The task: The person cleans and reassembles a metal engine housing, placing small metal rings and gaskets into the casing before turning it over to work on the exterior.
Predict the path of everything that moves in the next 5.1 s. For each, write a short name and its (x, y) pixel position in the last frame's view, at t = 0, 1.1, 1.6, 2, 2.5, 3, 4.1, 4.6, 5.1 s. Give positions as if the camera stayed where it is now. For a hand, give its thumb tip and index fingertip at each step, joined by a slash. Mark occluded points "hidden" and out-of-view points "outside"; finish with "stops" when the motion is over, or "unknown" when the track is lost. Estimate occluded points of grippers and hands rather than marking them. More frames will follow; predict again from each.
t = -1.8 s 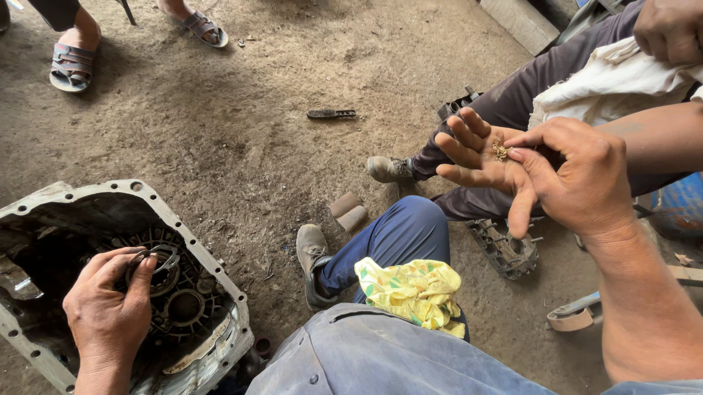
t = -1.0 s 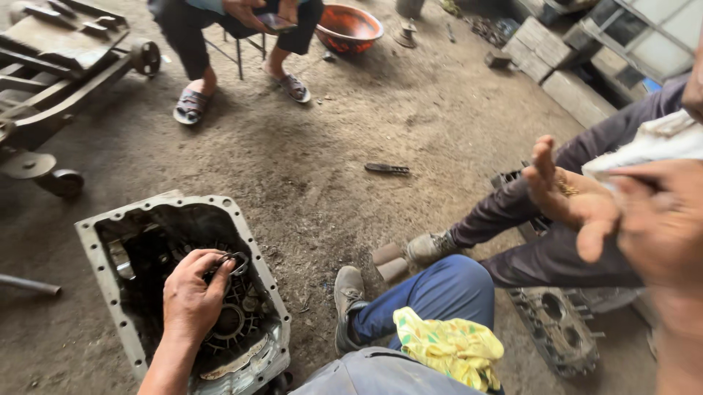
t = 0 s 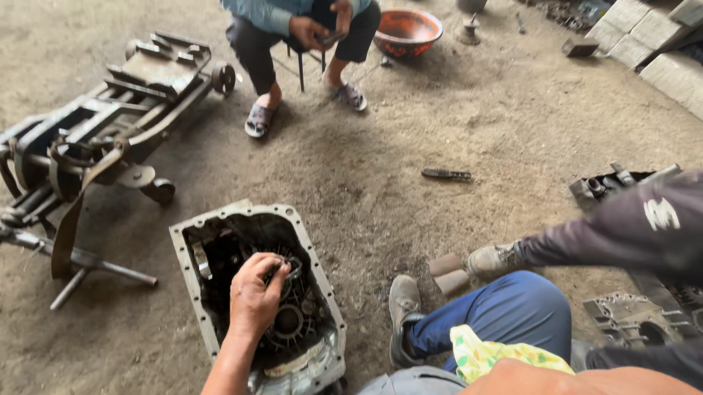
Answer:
metal engine housing: (261, 298) (261, 298) (261, 298) (261, 298) (275, 263) (248, 284) (244, 301) (268, 283) (273, 277)
small metal ring gasket: (288, 268) (282, 261) (315, 272) (315, 262) (317, 198) (319, 204) (324, 228) (328, 235) (334, 233)
left hand: (286, 266)/(280, 264) (279, 257)/(280, 257) (310, 268)/(312, 267) (293, 257)/(295, 261) (249, 240)/(217, 225) (236, 248)/(202, 227) (242, 222)/(246, 214) (240, 234)/(228, 228) unknown
right hand: (491, 385)/(475, 363) (457, 357)/(454, 323) (318, 293)/(302, 248) (324, 278)/(305, 246) (325, 206)/(304, 190) (330, 206)/(307, 198) (332, 232)/(310, 222) (332, 235)/(315, 228) (344, 234)/(322, 225)

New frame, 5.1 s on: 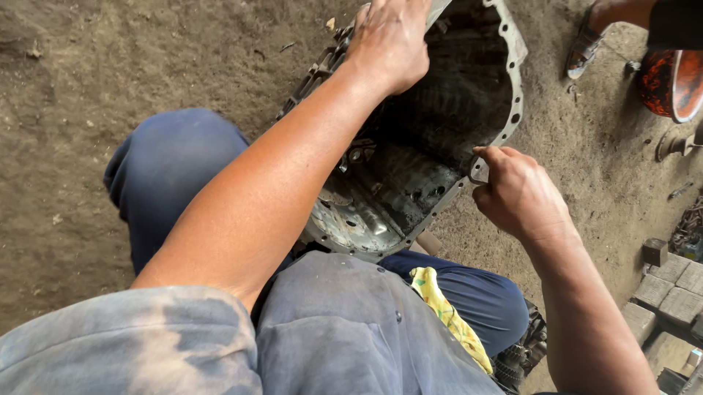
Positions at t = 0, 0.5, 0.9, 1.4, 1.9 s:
metal engine housing: (408, 123) (416, 124) (415, 119) (406, 117) (521, 125)
small metal ring gasket: (479, 169) (492, 154) (494, 150) (499, 144) (473, 184)
right hand: (488, 184)/(480, 146) (507, 172)/(495, 136) (486, 163)/(494, 135) (490, 158)/(490, 135) (479, 201)/(488, 174)

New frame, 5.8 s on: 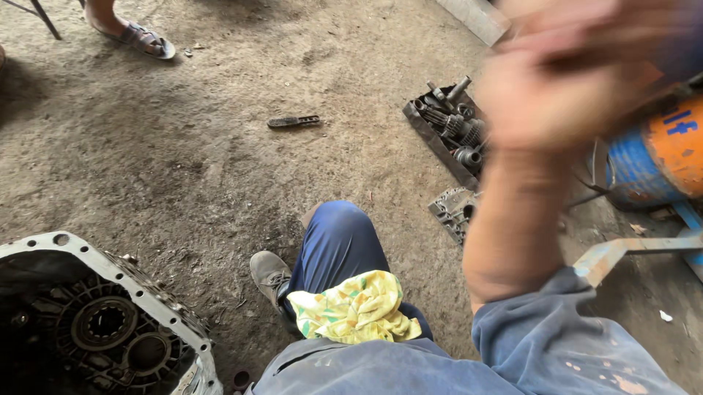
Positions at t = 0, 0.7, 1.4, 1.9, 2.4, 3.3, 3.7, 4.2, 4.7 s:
metal engine housing: (104, 324) outside outside outside outside outside outside outside outside
small metal ring gasket: hidden (196, 269) (183, 291) (202, 292) (198, 293) (205, 294) (209, 289) (210, 299) (189, 286)
right hand: (540, 40)/(536, 18) (202, 287)/(153, 264) (197, 292)/(159, 288) (204, 289)/(170, 285) (206, 296)/(170, 288) (213, 295)/(180, 288) (217, 292)/(183, 287) (219, 300)/(181, 293) (209, 295)/(173, 288)

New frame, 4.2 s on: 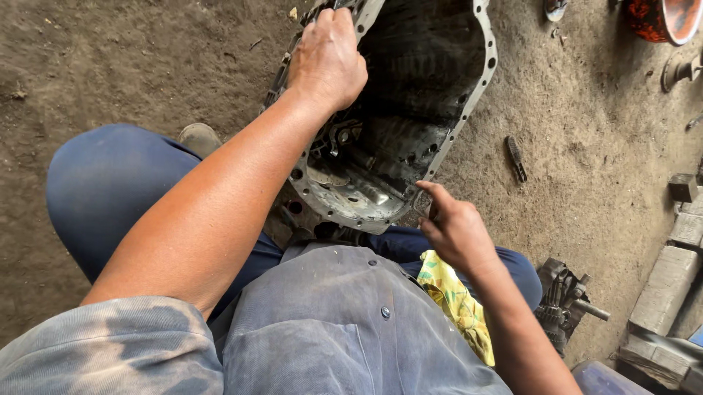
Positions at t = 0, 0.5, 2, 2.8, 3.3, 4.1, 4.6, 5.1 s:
metal engine housing: (381, 110) (379, 114) (383, 112) (380, 114) (383, 113) (392, 115) (398, 107) (396, 108)
small metal ring gasket: (424, 203) (436, 183) (434, 181) (409, 215) (424, 198) (415, 225) (404, 219) (396, 211)
left hand: (346, 53)/(338, 22) (347, 59)/(341, 31) (352, 50)/(350, 24) (351, 49)/(347, 28) (346, 50)/(349, 35) (355, 62)/(344, 5) (349, 46)/(345, 16) (343, 41)/(345, 16)
right hand: (424, 211)/(423, 176) (432, 203)/(428, 168) (425, 201)/(426, 169) (411, 222)/(411, 184) (418, 218)/(417, 182) (411, 239)/(414, 196) (408, 241)/(404, 198) (386, 221)/(389, 197)

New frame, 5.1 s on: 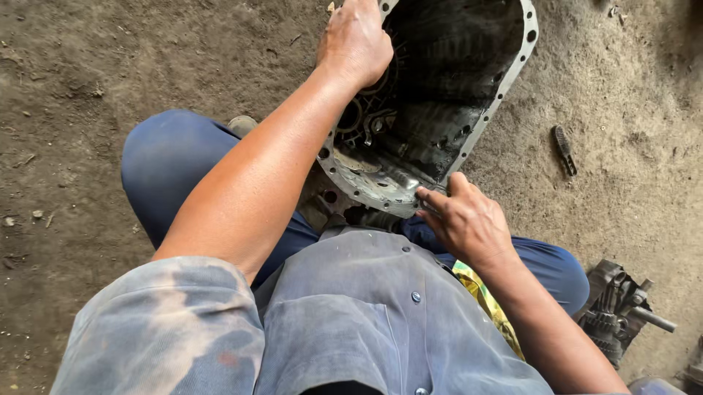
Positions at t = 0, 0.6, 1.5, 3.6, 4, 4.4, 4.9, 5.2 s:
metal engine housing: (423, 97) (423, 102) (405, 95) (411, 90) stops
small metal ring gasket: (427, 202) (408, 210) (396, 215) (368, 201) (370, 209) (372, 212) (382, 199) (388, 199)
left hand: (364, 34)/(365, 9) (363, 44)/(358, 24) (346, 35)/(354, 11) (346, 28)/(348, 44) (345, 25)/(348, 40) (344, 30)/(347, 46) (346, 30)/(349, 46) (352, 23)/(351, 48)
right hand: (418, 212)/(420, 188) (409, 217)/(403, 199) (397, 226)/(391, 207) (367, 217)/(353, 197) (373, 224)/(356, 204) (376, 215)/(364, 201) (377, 198)/(373, 185) (391, 193)/(383, 179)

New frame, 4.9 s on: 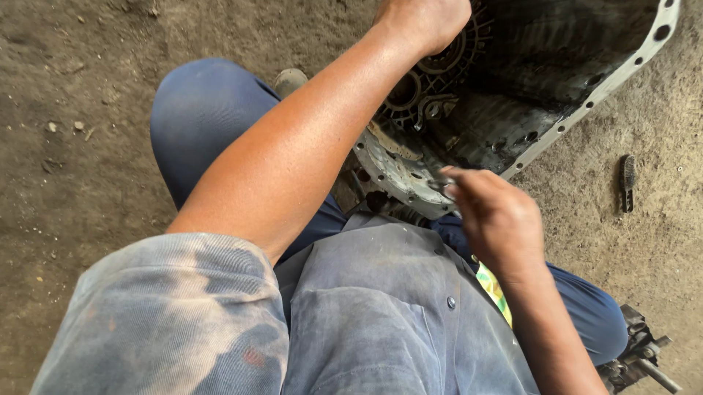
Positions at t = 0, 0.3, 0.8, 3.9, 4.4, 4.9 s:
metal engine housing: (494, 81) (497, 78) (491, 78) (484, 86) (474, 87) (469, 87)
small metal ring gasket: (448, 191) (452, 192) (443, 206) (496, 167) (508, 157) (519, 158)
left hand: outside/(442, 15) outside/(445, 18) outside/(444, 16) (462, 14)/(457, 28) (463, 28)/(453, 43) (456, 13)/(459, 1)
right hand: (443, 189)/(440, 174) (458, 187)/(451, 170) (423, 221)/(438, 186) (497, 158)/(493, 149) (505, 135)/(500, 146) (524, 129)/(527, 148)

